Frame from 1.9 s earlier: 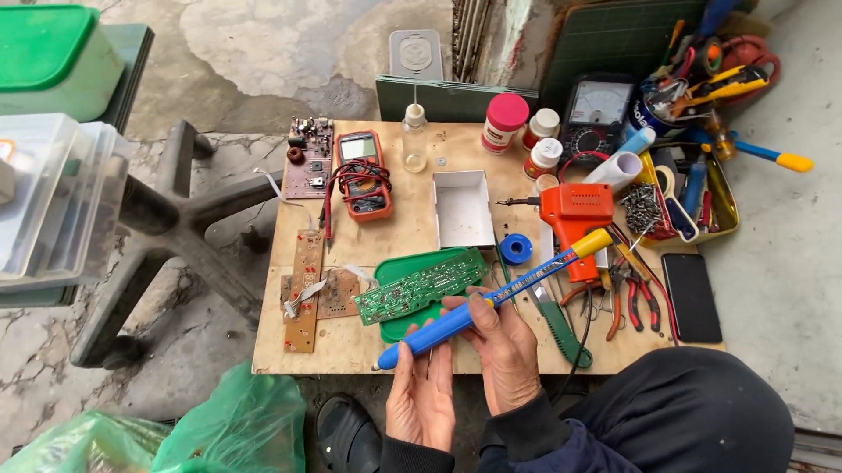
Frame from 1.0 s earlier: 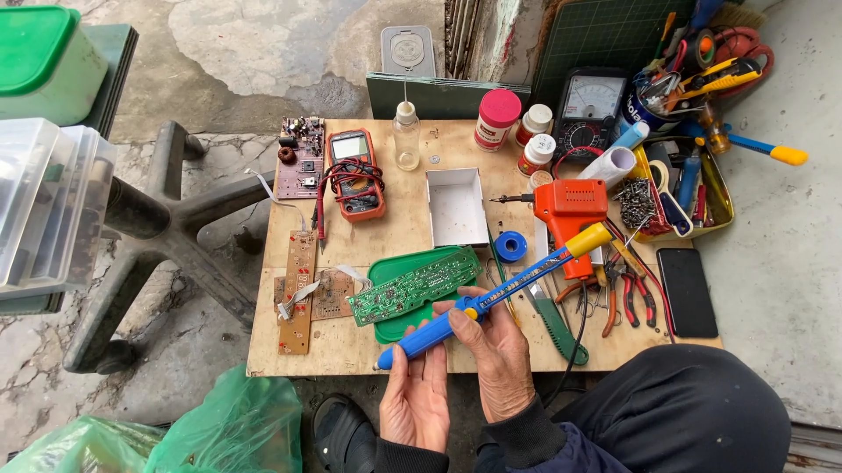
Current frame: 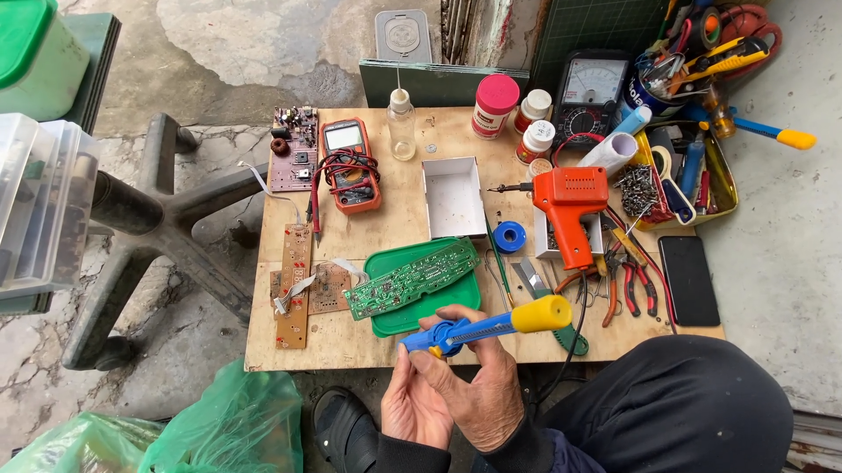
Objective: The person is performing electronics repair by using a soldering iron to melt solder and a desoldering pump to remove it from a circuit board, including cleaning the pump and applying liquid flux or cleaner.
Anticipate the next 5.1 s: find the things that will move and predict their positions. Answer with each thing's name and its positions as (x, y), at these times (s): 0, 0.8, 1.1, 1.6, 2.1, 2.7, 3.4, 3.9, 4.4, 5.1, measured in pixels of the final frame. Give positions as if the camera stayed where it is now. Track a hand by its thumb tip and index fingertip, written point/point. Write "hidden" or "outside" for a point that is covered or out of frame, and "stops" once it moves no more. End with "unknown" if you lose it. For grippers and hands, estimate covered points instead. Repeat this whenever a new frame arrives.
blue desoldering pump plunger with yellow cap: (484, 328) (484, 337) (443, 352) (418, 392) (422, 385) (425, 389) (444, 398) (457, 420) (451, 408) (429, 433)
blue desoldering pump barrel: (421, 342) (417, 347) (326, 340) (324, 353) (329, 334) (332, 317) (350, 358) (402, 377) (385, 358) (370, 347)
left hand: (401, 350)/(423, 330) (398, 353)/(414, 338) (294, 337)/(312, 325) (301, 327)/(300, 329) (321, 325)/(334, 301) (388, 350)/(387, 326) (279, 312)/(302, 325) (341, 319)/(358, 334) (320, 306)/(338, 321) (324, 279)/(345, 293)
right hand: (417, 354)/(440, 314) (420, 359)/(435, 324) (530, 349)/(510, 330) (464, 406)/(445, 387) (461, 418)/(448, 384) (497, 347)/(472, 349) (490, 383)/(459, 391) (461, 358)/(412, 385) (449, 369)/(415, 369) (392, 399)/(383, 380)

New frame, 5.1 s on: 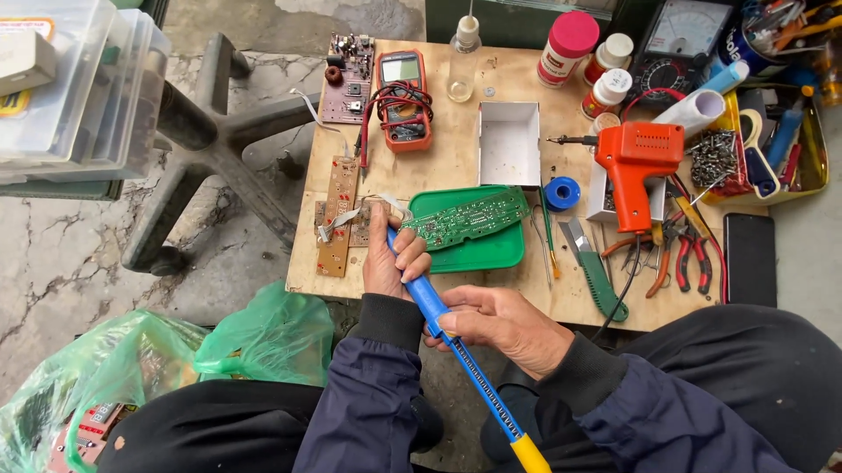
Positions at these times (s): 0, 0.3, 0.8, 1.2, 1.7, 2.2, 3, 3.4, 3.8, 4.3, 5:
blue desoldering pump plunger with yellow cap: (468, 363) (471, 368) (477, 341) (472, 332) (475, 343) (480, 326) (519, 308) (505, 304) (497, 306) (511, 302) (512, 310)
blue desoldering pump barrel: (416, 279) (417, 281) (397, 268) (392, 272) (398, 268) (394, 267) (375, 304) (445, 344) (448, 342) (415, 321) (394, 322)
left hand: (377, 206)/(397, 222) (378, 207)/(402, 219) (338, 220)/(369, 225) (328, 226)/(359, 230) (347, 207)/(373, 220) (366, 210)/(379, 244) (333, 242)/(359, 268) (440, 284)/(446, 276) (445, 285)/(455, 276) (363, 283)/(386, 275) (346, 287)/(382, 291)
right hand: (440, 322)/(429, 307) (439, 327)/(428, 308) (505, 323)/(462, 317) (517, 322)/(483, 331) (441, 335)/(445, 356) (458, 328)/(463, 324) (492, 312)/(496, 314) (476, 306)/(478, 314) (472, 301)/(471, 332) (493, 287)/(480, 311) (498, 288)/(479, 310)

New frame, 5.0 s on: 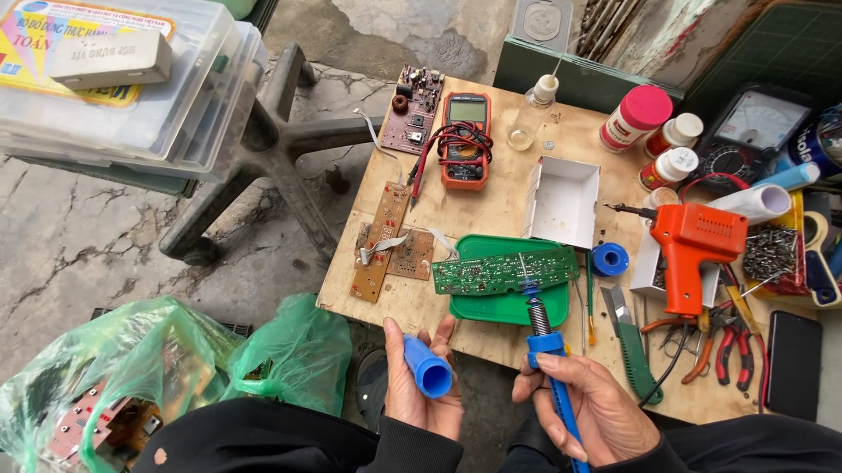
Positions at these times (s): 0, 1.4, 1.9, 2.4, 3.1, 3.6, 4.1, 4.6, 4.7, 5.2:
blue desoldering pump plunger with yellow cap: (555, 381) hidden hidden (588, 336) (543, 363) (493, 367) (462, 349) (445, 295) (446, 286) (453, 295)
blue desoldering pump barrel: (424, 364) (532, 98) (515, 145) (510, 178) (492, 194) stops
clear needle-tip bottle: (531, 114) (531, 114) (531, 114) (531, 114) (531, 114) (531, 114) (531, 114) (535, 121) (543, 113) (612, 230)
left hand: (386, 323)/(420, 332) (537, 111)/(520, 96) (523, 152)/(506, 144) (526, 175)/(492, 177) (515, 362)/(507, 333) (495, 345)/(486, 322) (473, 352)/(443, 319) (451, 306)/(445, 283) (471, 307)/(431, 268) (467, 305)/(445, 269)

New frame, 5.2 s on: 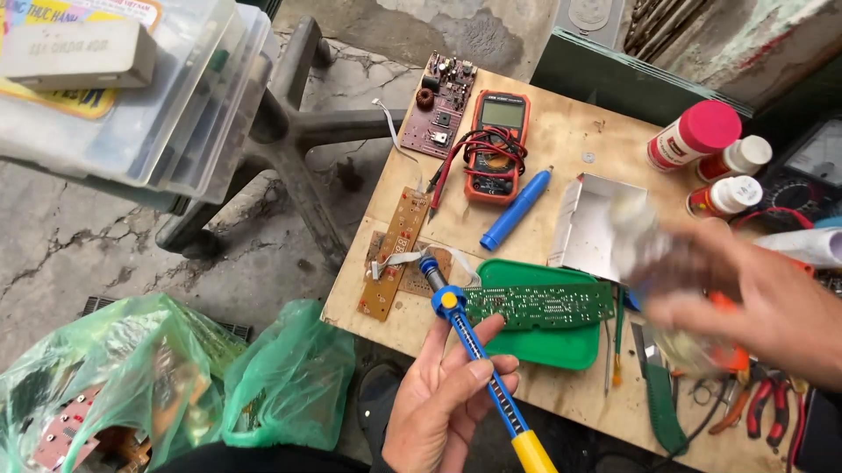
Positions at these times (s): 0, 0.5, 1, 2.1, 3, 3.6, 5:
blue desoldering pump plunger with yellow cap: (470, 340) (474, 372) (473, 374) (477, 377) (474, 375) (474, 373) (477, 367)
clear needle-tip bottle: (664, 289) (689, 468) (682, 466) (669, 461) (658, 460) (655, 469) (697, 419)
left hand: (486, 361)/(462, 303) (489, 401)/(455, 330) (490, 403)/(453, 330) (489, 402)/(464, 337) (489, 397)/(462, 337) stops
right hand: (653, 306)/(644, 231) (684, 471)/(634, 388) (646, 454)/(605, 387) (625, 440)/(577, 409) (614, 438)/(603, 398) (611, 447)/(608, 429) (723, 436)/(677, 370)

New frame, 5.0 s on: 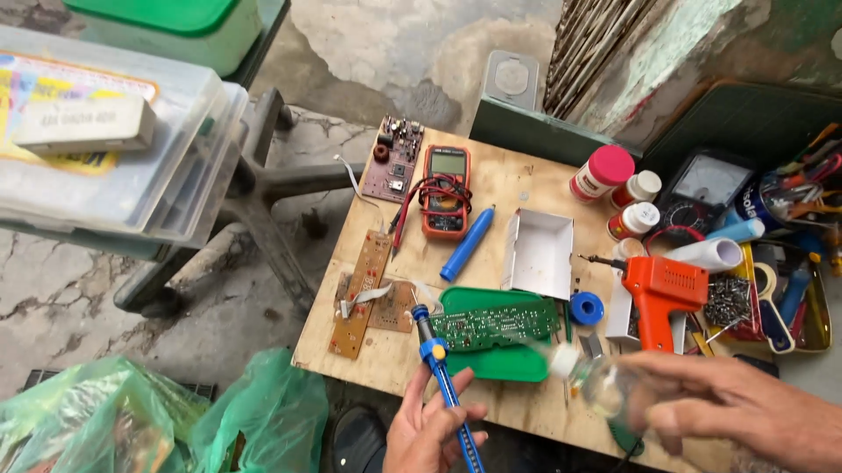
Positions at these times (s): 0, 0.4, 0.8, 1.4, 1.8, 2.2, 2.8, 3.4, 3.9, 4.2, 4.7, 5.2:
blue desoldering pump plunger with yellow cap: (445, 385) (455, 383) (461, 376) (478, 371) (545, 396) (576, 455) (560, 426) (544, 443) (557, 472) outside outside outside
clear needle-tip bottle: (625, 392) (587, 169) (510, 163) stops
left hand: (459, 405)/(430, 364) (474, 409)/(436, 364) (468, 394)/(436, 357) (501, 386)/(441, 341) (556, 420)/(492, 358) (485, 397)/(483, 357) (488, 402)/(491, 374) (497, 413)/(491, 390) (501, 420)/(494, 395) (501, 422)/(494, 397) (493, 417)/(494, 388) (496, 419)/(489, 386)
right hand: (647, 403)/(610, 359) (575, 194)/(581, 161) (496, 175)/(526, 157) (517, 276)/(502, 282) (525, 365)/(518, 346) (549, 434)/(527, 389) (547, 428)/(519, 394) (525, 416)/(512, 391) (520, 408)/(504, 403) (521, 406)/(504, 403) (518, 401)/(504, 401) (507, 405)/(497, 403)

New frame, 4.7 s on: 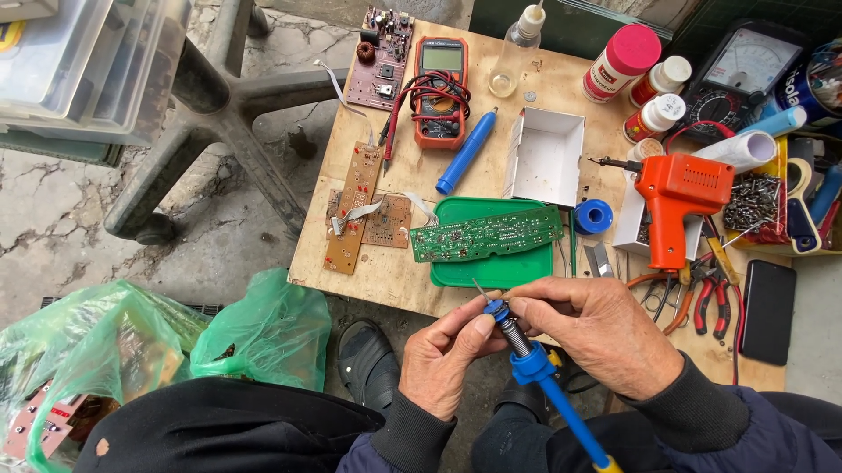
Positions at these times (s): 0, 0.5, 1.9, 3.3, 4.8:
blue desoldering pump plunger with yellow cap: (547, 385) (525, 391) (455, 426) (438, 406) (465, 404)
left hand: (487, 323)/(491, 297) (491, 325)/(486, 296) (414, 360)/(416, 324) (407, 347)/(394, 324) (405, 337)/(408, 320)
right hand: (513, 306)/(499, 307) (501, 310)/(492, 309) (432, 349)/(427, 345) (420, 364)/(409, 337) (425, 354)/(403, 320)

